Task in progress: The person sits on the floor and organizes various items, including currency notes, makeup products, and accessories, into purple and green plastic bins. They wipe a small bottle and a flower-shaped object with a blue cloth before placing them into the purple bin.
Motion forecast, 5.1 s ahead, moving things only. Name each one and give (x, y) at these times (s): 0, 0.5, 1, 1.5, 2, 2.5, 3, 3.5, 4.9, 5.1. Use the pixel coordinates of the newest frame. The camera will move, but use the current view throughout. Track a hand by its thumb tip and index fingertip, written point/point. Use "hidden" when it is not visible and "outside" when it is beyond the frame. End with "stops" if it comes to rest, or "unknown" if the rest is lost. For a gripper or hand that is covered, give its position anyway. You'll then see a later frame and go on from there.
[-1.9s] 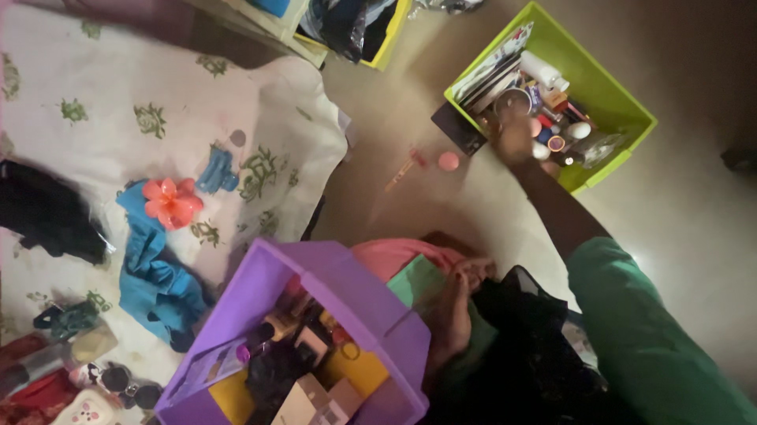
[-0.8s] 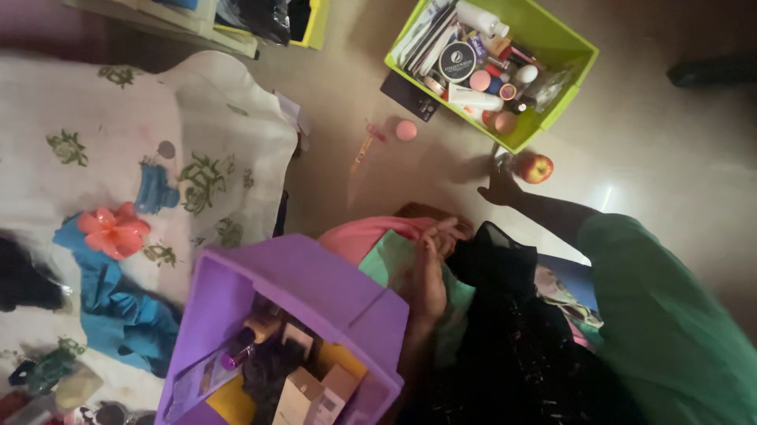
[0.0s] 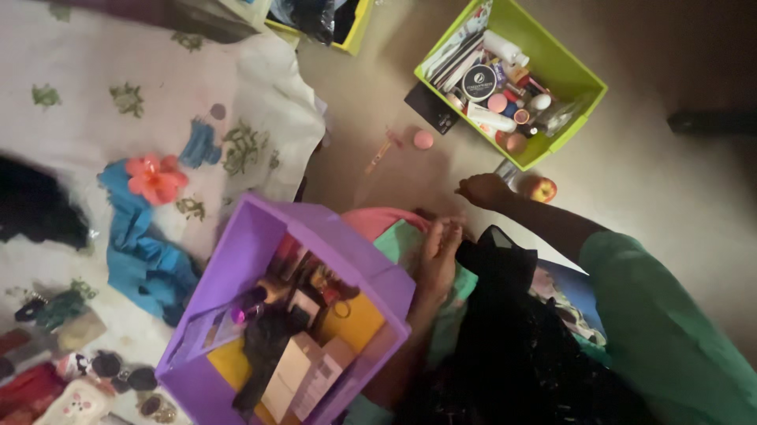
purple 100-rupee note with yellowish patch: (507, 172) (495, 179) (482, 186) (466, 194) (457, 228) (433, 262) (422, 259) (430, 236) (420, 282) (414, 293)
left hand: (457, 230)/(460, 222) (452, 236)/(454, 228) (456, 237)/(458, 226) (463, 234)/(436, 209) (437, 303)/(411, 272) (443, 364)/(383, 345) (373, 365)/(324, 330) (387, 360)/(372, 352) (386, 401)/(360, 386) (397, 399)/(371, 378)
right hand: (465, 194)/(465, 190) (479, 196)/(481, 193) (486, 192)/(484, 189) (465, 208)/(475, 193) (466, 248)/(461, 224) (452, 276)/(446, 280) (452, 265)/(443, 255) (444, 280)/(437, 265) (423, 315)/(421, 302) (409, 339)/(408, 338)

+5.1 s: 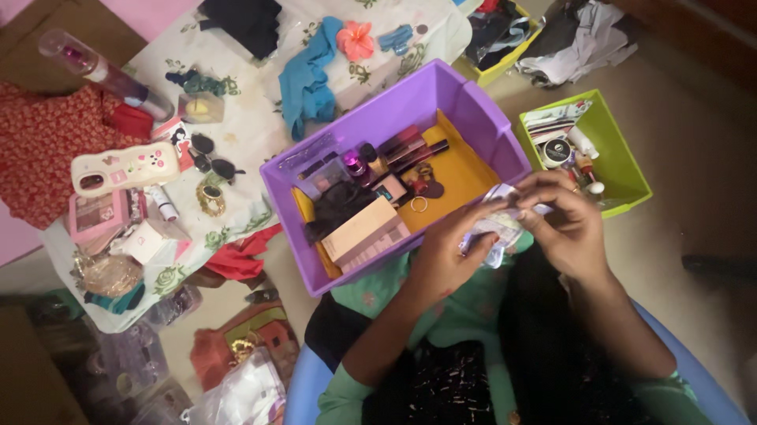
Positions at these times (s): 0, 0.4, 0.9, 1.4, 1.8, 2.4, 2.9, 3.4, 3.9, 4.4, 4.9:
purple 100-rupee note with yellowish patch: (500, 221) (516, 217) (543, 206) (522, 214) (481, 229) (561, 208) (569, 183) (505, 222) (523, 246) (590, 226) (534, 236)
purple 100-rupee note: hidden (489, 265) (486, 260) (480, 237) (475, 220) (468, 196) (444, 190) (444, 196) (443, 197) (448, 198) (480, 204)
left hand: (497, 237)/(497, 203) (497, 236)/(491, 224) (489, 228)/(489, 212) (489, 207)/(482, 191) (495, 213)/(485, 203) (459, 189)/(455, 160) (439, 181)/(441, 169) (441, 187)/(441, 174) (441, 188)/(439, 174) (444, 191)/(446, 179) (487, 234)/(482, 210)
right hand: (521, 210)/(525, 204) (543, 191)/(548, 186) (574, 202)/(572, 171) (506, 226)/(510, 189) (472, 258)/(455, 228) (588, 204)/(549, 172) (569, 190)/(571, 186) (493, 250)/(481, 223) (516, 277)/(490, 259) (608, 232)/(597, 221) (541, 244)/(534, 222)

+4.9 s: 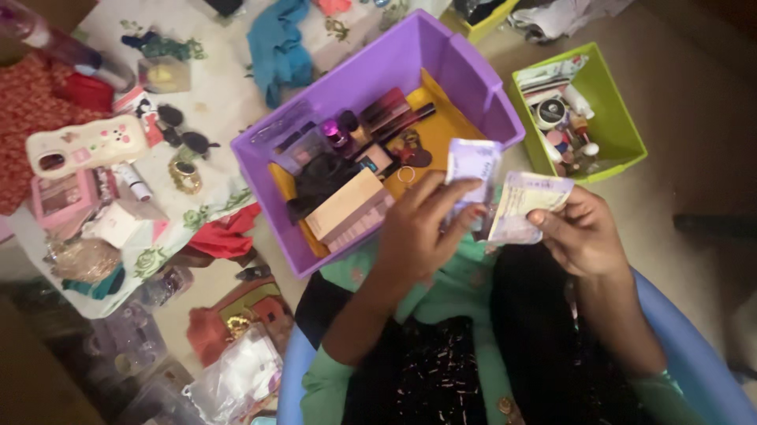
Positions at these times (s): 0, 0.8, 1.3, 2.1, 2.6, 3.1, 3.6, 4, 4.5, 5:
purple 100-rupee note with yellowish patch: (529, 207) (498, 223) (497, 224) (493, 231) (493, 222) (518, 198) (495, 206) (527, 182) (496, 203) (543, 194)
purple 100-rupee note: (472, 177) (478, 180) (475, 180) (473, 183) (469, 182) (469, 198) (446, 192) (449, 195) stops
left hand: (480, 210)/(474, 184) (482, 207)/(467, 211) (483, 205)/(468, 209) (477, 201)/(465, 208) (477, 201)/(468, 205) (471, 199)/(475, 198) (444, 199)/(450, 190) (445, 201)/(452, 191) (443, 202)/(450, 194) (446, 207)/(455, 194)
right hand: (536, 215)/(530, 192) (518, 214)/(502, 204) (497, 231)/(496, 203) (495, 207)/(485, 203) (490, 211)/(482, 201) (534, 193)/(530, 184) (517, 219)/(508, 193) (530, 208)/(519, 176) (470, 243)/(468, 210) (558, 189)/(544, 181)

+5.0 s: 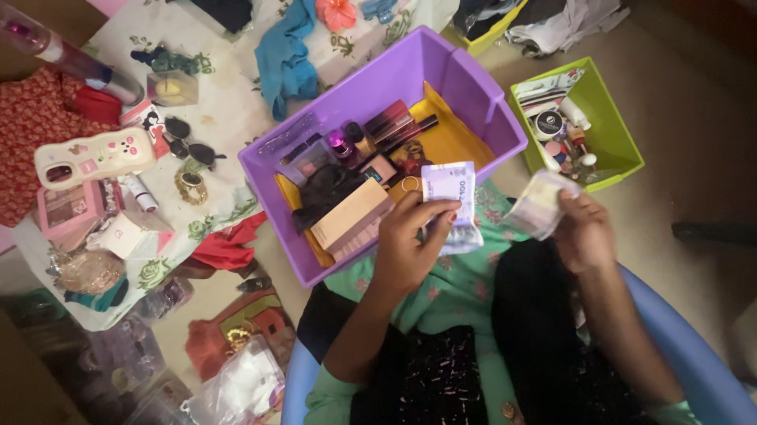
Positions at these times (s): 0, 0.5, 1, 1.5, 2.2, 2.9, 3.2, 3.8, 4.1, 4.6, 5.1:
purple 100-rupee note with yellowish patch: (542, 203) (571, 201) (518, 192) (483, 202) (488, 230) (521, 205) (588, 162) (660, 112) (649, 103) hidden hidden
purple 100-rupee note: (452, 205) (486, 198) (480, 162) (484, 178) (480, 194) (513, 189) (583, 148) hidden hidden hidden hidden
left hand: (447, 215)/(456, 203) (472, 219)/(484, 192) (492, 235)/(465, 179) (478, 211)/(469, 182) (469, 209)/(475, 199) (506, 199)/(489, 174) (589, 169)/(575, 126) (588, 174)/(584, 150) (593, 171)/(587, 152) (608, 170)/(599, 152) (614, 168)/(603, 159)
right hand: (557, 199)/(542, 191) (609, 205)/(606, 197) (496, 246)/(501, 193) (489, 214)/(509, 174) (488, 242)/(486, 226) (517, 217)/(507, 209) (591, 160)/(586, 155) (668, 120)/(672, 122) (657, 114)/(660, 116) (620, 124)/(632, 120) (613, 109)/(633, 99)

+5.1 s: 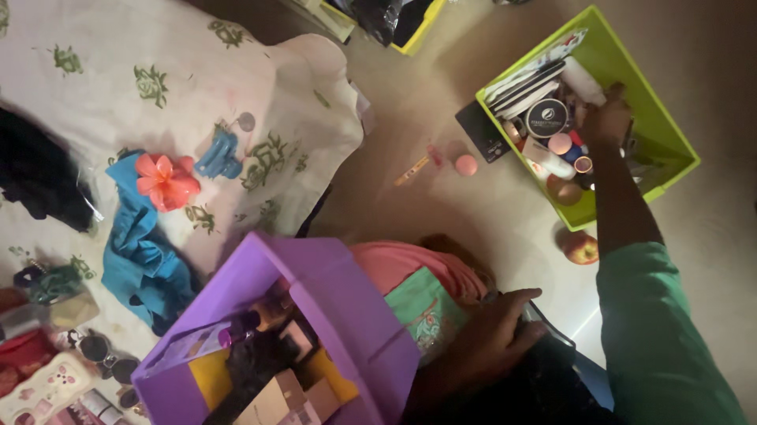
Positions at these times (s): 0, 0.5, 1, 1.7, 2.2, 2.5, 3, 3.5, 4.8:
purple plastic bin: (278, 345) (278, 345) (278, 345) (278, 345) (278, 345) (278, 345) (278, 345) (298, 348) (324, 334)
white plastic bottle: (582, 81) (589, 67) (565, 64) (565, 64) (565, 64) (565, 64) (565, 64) hidden hidden
left hand: (543, 330)/(537, 293) (540, 333)/(537, 297) (540, 322)/(535, 291) (527, 313)/(524, 289) (507, 286)/(504, 265) (504, 277)/(499, 255) (509, 385)/(510, 352) outside outside/(186, 405)
right hand: (586, 102)/(610, 83) (590, 72)/(594, 60) (569, 116)/(586, 90) (579, 72)/(593, 71) (502, 168)/(496, 163) (466, 259)/(445, 238) (523, 298)/(491, 227) (173, 349)/(148, 319) unknown

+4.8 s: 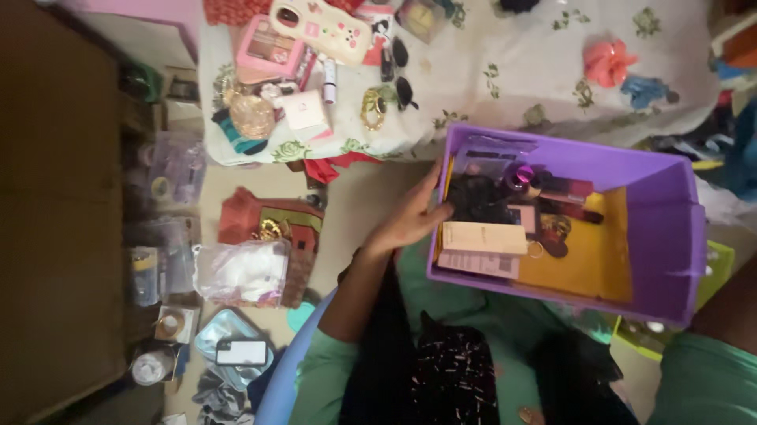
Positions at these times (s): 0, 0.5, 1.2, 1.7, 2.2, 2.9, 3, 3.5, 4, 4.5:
blue cloth: hidden (715, 130) (538, 137) (511, 169) (498, 193) (497, 190) (497, 189) (502, 190) (510, 184) (517, 166)
gold wristwatch: (374, 110) (381, 106) (483, 125) (427, 115) (381, 56) (387, 62) (374, 71) stops
small white and pink box: (304, 114) (304, 114) (304, 114) (304, 114) (304, 114) (304, 114) (304, 114) (304, 114) (329, 87) (348, 87)
left hand: (446, 207)/(438, 159) (393, 121)/(379, 109) (449, 113)/(476, 121) (406, 101)/(425, 106) (390, 62)/(390, 59) (401, 89)/(390, 81) (396, 90)/(386, 86) (406, 72)/(392, 70) (362, 93)/(312, 71) (362, 97)/(332, 77)

